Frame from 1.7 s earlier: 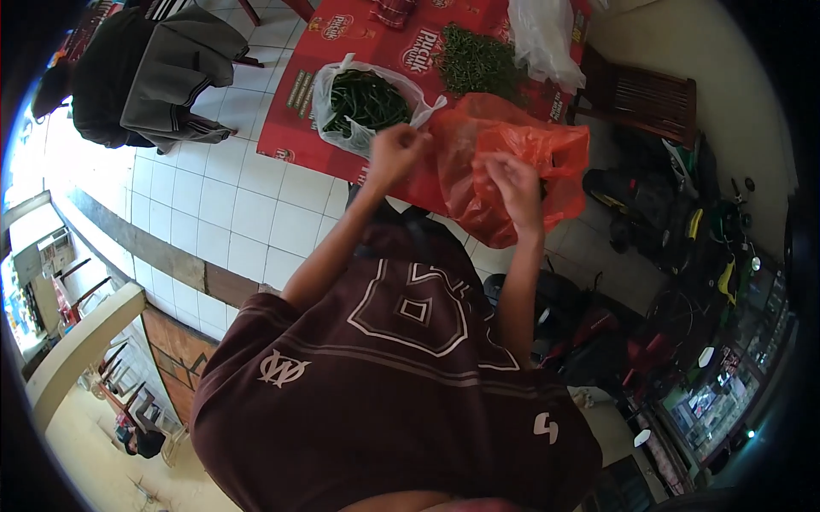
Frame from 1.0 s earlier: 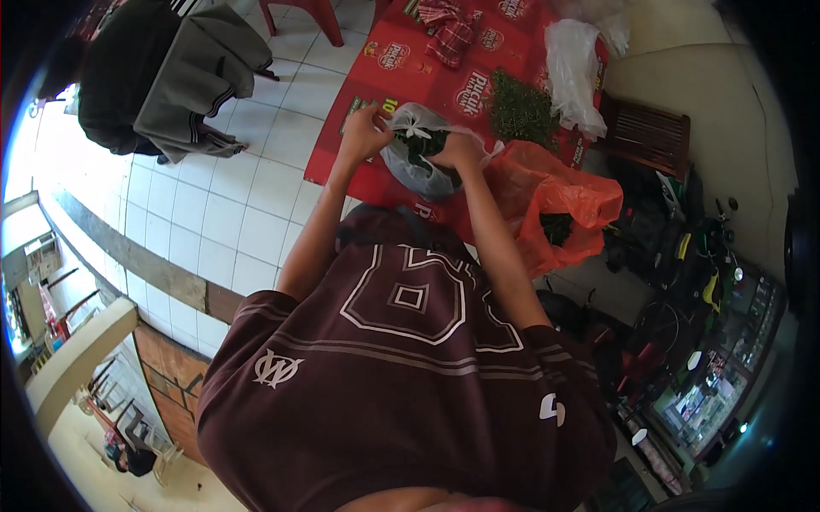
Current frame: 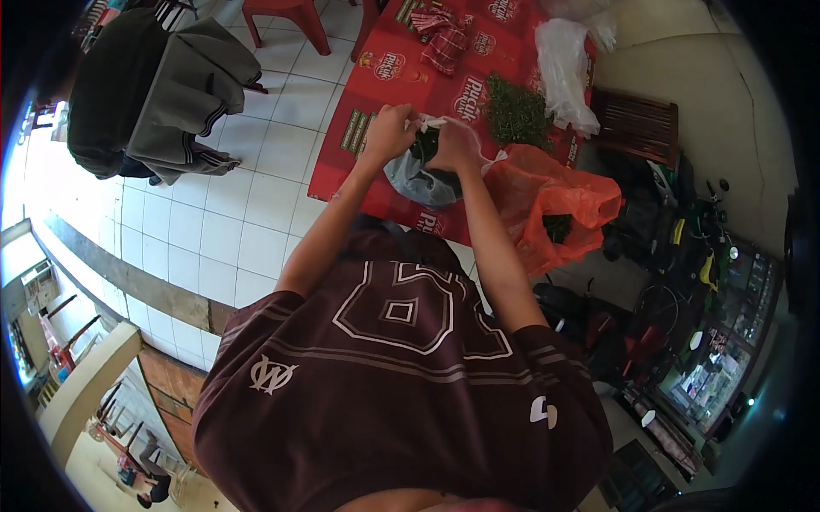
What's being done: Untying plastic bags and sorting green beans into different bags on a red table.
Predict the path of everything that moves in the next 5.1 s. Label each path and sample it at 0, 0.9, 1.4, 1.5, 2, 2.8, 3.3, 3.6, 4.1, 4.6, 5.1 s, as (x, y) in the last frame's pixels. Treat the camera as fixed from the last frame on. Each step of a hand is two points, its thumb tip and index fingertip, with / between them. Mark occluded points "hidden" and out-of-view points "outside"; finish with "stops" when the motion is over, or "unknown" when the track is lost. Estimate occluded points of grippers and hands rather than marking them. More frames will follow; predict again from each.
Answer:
white plastic bag of green beans: (428, 166) (426, 165) (429, 165) (428, 166) (434, 168) (444, 174) (460, 168) stops
orange plastic bag: (551, 210) (551, 210) (551, 210) (551, 210) (551, 210) (551, 210) (551, 210) (551, 210) (551, 210) (563, 216) (586, 221)
handful of green beans: hidden hidden hidden hidden (440, 141) (462, 145) (482, 151) (520, 174) (579, 240) (593, 243) hidden
left hand: (418, 124)/(414, 120) (410, 119)/(408, 116) (405, 113)/(404, 110) (403, 111)/(402, 109) (406, 106)/(406, 101) (416, 111)/(429, 110) (438, 124)/(469, 138) (480, 155)/(507, 178) (542, 209)/(558, 237) (569, 178)/(570, 184) (576, 158)/(582, 173)
right hand: (428, 164)/(439, 124) (409, 153)/(422, 128) (405, 144)/(412, 134) (408, 143)/(414, 130) (435, 151)/(443, 127) (457, 149)/(454, 136) (486, 154)/(479, 145) (527, 182)/(521, 174) (577, 243)/(575, 230) (596, 240)/(596, 227) (558, 196)/(553, 196)

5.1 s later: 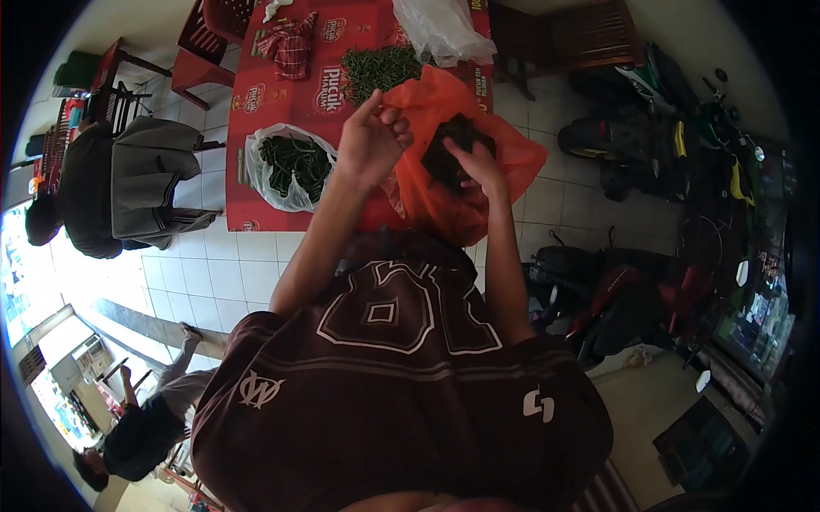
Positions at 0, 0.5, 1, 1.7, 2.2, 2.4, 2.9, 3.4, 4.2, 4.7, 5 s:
orange plastic bag: (459, 156) (429, 149) (406, 148) (396, 134) (443, 150) (444, 153) (434, 157) stops
left hand: (374, 93)/(380, 105) (290, 90)/(302, 107) (226, 80)/(249, 96) (292, 86)/(311, 68) (372, 170)/(382, 163) (356, 199)/(361, 189) (287, 187)/(254, 161) (285, 195)/(264, 167) (284, 133)/(283, 123) stops
right hand: (446, 141)/(456, 145) (439, 139)/(454, 129) (477, 167)/(486, 141) (387, 235)/(375, 213) (483, 125)/(520, 96) (493, 133)/(515, 102) (300, 189)/(310, 180) (309, 182)/(334, 144) (314, 180)/(323, 154) (308, 179)/(317, 162) (297, 163)/(306, 148)

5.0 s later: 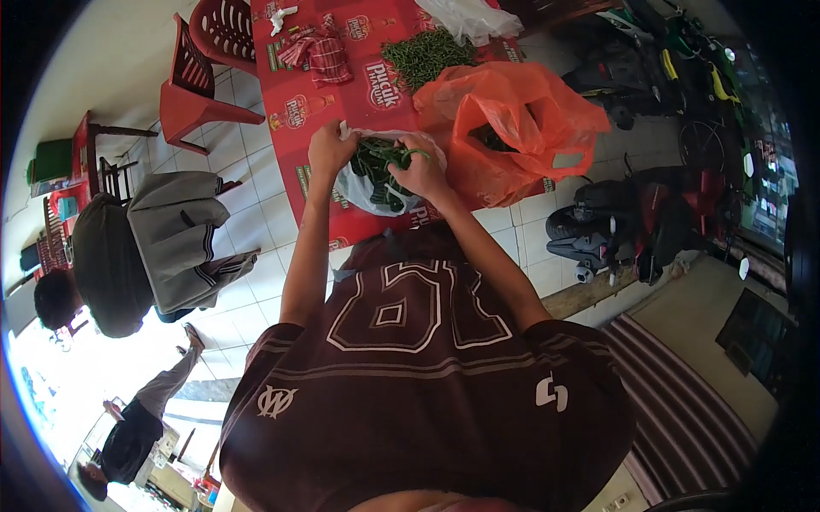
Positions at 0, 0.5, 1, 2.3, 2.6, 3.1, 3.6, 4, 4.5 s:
white plastic bag of green beans: (384, 172) (378, 174) (382, 172) (405, 171) stops
orange plastic bag: (507, 132) (507, 132) (507, 132) (514, 117) (515, 114) (511, 115) (515, 125) (523, 130) (506, 138)
handful of green beans: (392, 157) (408, 156) (429, 120) (534, 150) (517, 140) hidden hidden hidden hidden
left hand: (358, 132)/(344, 130) (338, 114)/(326, 114) (333, 104)/(334, 102) (514, 22)/(503, 18) (513, 26)/(505, 18) (486, 43)/(483, 33) (489, 57)/(493, 44) (513, 75)/(522, 58) (491, 102)/(496, 69)
right hand: (390, 162)/(400, 144) (406, 162)/(410, 149) (420, 130)/(414, 114) (544, 153)/(531, 135) (529, 118)/(524, 114) (504, 117)/(518, 105) (488, 111)/(500, 83) (467, 143)/(466, 115) (469, 217)/(468, 207)

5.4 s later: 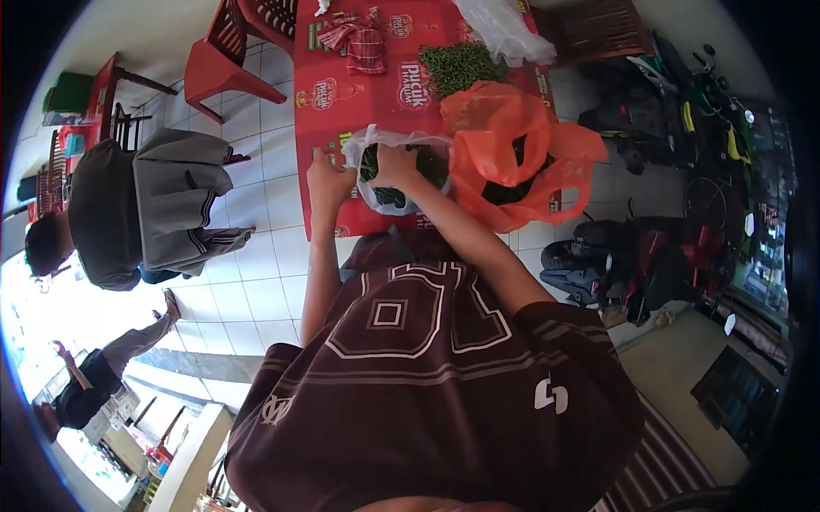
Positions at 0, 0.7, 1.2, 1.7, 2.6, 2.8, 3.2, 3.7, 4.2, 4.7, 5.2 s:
white plastic bag of green beans: (400, 169) (405, 166) (406, 168) (396, 170) (398, 172) (401, 173) (419, 177) (438, 155) stops
handful of green beans: hidden hidden hidden (392, 151) (417, 132) (419, 128) (444, 95) (588, 154) (540, 186) (511, 170) hidden
left hand: (346, 170)/(330, 151) (346, 169)/(339, 168) (361, 153)/(344, 145) (365, 136)/(350, 133) (361, 139)/(343, 135) (367, 142)/(347, 131) (400, 149)/(396, 137) (418, 198)/(414, 179) (413, 202)/(406, 184) (408, 182)/(397, 180) (476, 154)/(456, 132)
right hand: (369, 183)/(385, 148) (363, 164)/(371, 138) (373, 160)/(374, 144) (391, 164)/(398, 143) (412, 127)/(416, 120) (417, 114)/(421, 105) (449, 79)/(447, 65) (615, 148)/(598, 116) (556, 178)/(548, 169) (529, 155)/(526, 159) (521, 151)/(537, 148)

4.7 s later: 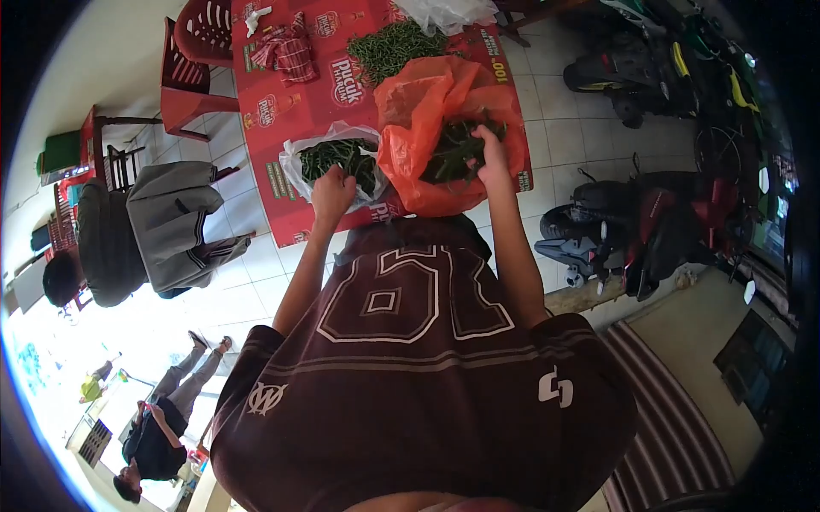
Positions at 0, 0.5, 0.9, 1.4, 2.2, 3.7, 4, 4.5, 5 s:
white plastic bag of green beans: (333, 164) (333, 164) (333, 164) (333, 164) (338, 169) (323, 184) (322, 182) (314, 183) (318, 187)
orange plastic bag: (448, 133) (448, 133) (450, 130) (450, 131) (427, 135) stops
handful of green beans: hidden hidden hidden hidden hidden (339, 162) (345, 152) (348, 158) (352, 149)
left hand: (352, 180)/(343, 179) (393, 147)/(371, 128) (381, 99)/(379, 91) (374, 116)/(371, 92) (359, 222)/(362, 215) (301, 161)/(281, 161) (322, 162)/(302, 152) (291, 137)/(283, 133) (318, 138)/(318, 135)
right hand: (477, 128)/(476, 132) (462, 126)/(487, 118) (442, 136)/(480, 115) (450, 116)/(464, 90) (348, 175)/(351, 179) (344, 169)/(348, 146) (349, 160)/(356, 142) (355, 168)/(359, 146) (354, 159)/(356, 142)

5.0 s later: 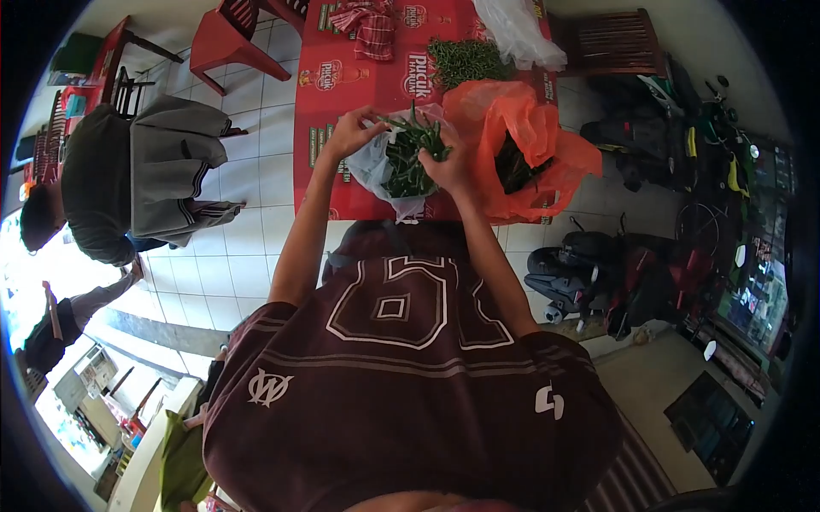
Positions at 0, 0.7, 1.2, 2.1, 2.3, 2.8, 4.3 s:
handful of green beans: (422, 140) (437, 134) (451, 150) (461, 147) (450, 145) (461, 127) hidden
left hand: (385, 119)/(381, 116) (363, 133)/(391, 136) (378, 139)/(410, 146) (400, 159)/(401, 163) (392, 153)/(393, 157) (378, 149)/(380, 149) (399, 140)/(394, 129)
right hand: (421, 150)/(428, 135) (442, 122)/(441, 113) (457, 138)/(453, 127) (472, 132)/(460, 115) (467, 123)/(451, 109) (463, 116)/(451, 105) (405, 123)/(404, 126)

